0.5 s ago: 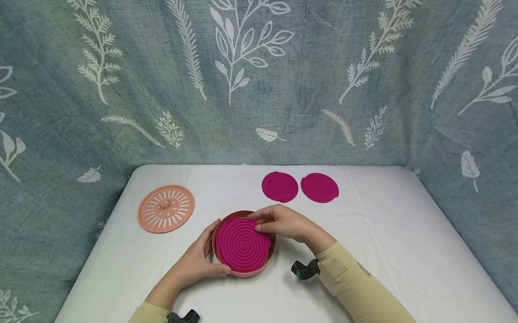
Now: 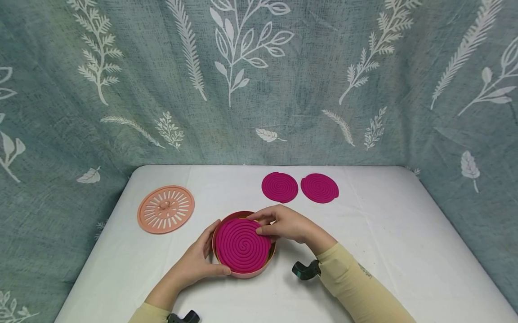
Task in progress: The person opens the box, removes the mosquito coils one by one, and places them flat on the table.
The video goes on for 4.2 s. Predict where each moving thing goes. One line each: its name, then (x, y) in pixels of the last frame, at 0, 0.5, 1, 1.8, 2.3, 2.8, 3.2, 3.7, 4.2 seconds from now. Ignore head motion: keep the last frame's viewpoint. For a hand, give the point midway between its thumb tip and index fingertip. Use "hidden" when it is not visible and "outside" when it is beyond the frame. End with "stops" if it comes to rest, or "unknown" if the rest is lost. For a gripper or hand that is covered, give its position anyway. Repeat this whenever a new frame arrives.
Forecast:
magenta spiral mosquito coil: (244, 245) (245, 238) (254, 229) (281, 212) (300, 206) (316, 197) (326, 194) (342, 188) (353, 186)
right hand: (259, 225) (262, 219) (271, 211) (299, 199) (320, 195) (335, 190) (348, 187) (363, 183) (372, 183)

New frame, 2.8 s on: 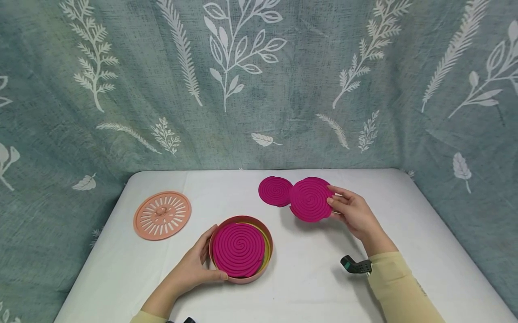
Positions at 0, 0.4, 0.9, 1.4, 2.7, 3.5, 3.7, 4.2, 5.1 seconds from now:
magenta spiral mosquito coil: (312, 199) (322, 196) (337, 190) (348, 188) (356, 188) stops
right hand: (330, 192) (343, 189) (358, 185) (367, 185) (375, 190) (374, 189) (376, 189) (381, 191) (374, 179)

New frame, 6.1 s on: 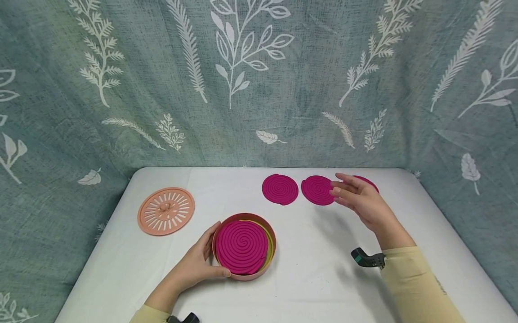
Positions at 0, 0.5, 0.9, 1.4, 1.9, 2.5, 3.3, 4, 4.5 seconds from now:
right hand: (338, 181) (319, 185) (300, 193) (276, 210) (260, 219) (255, 219) (259, 215) (261, 223) (260, 229)

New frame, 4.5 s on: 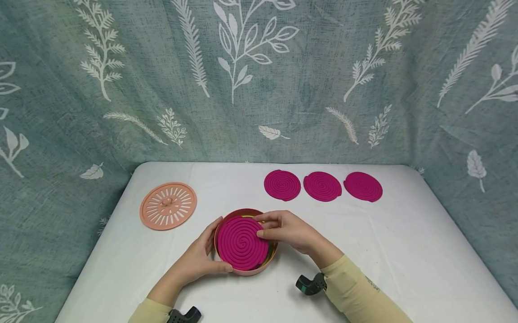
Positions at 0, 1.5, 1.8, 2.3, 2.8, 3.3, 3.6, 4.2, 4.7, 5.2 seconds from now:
magenta spiral mosquito coil: (243, 243) (242, 243) (244, 238) (255, 229) (271, 221) (284, 217) (294, 214) (298, 216) (291, 219) (290, 220)
right hand: (262, 225) (262, 227) (266, 223) (278, 214) (293, 209) (306, 207) (316, 205) (319, 208) (312, 210) (310, 211)

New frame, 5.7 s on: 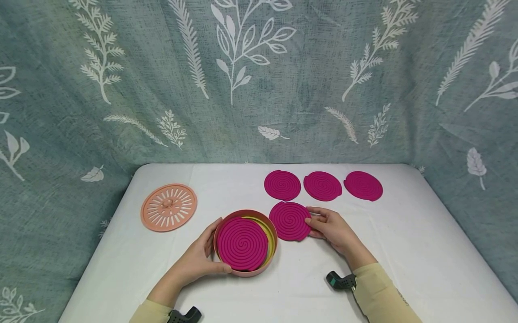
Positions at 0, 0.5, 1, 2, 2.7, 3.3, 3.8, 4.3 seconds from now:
right hand: (310, 212) (311, 213) (316, 214) (319, 216) (310, 207) (290, 210) (277, 213) (267, 218)

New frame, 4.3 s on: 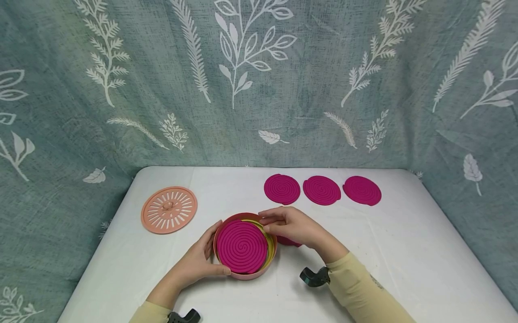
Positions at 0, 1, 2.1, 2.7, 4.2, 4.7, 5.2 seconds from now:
right hand: (267, 220) (254, 223) (256, 217) (257, 217) (257, 229) (258, 229) (261, 227)

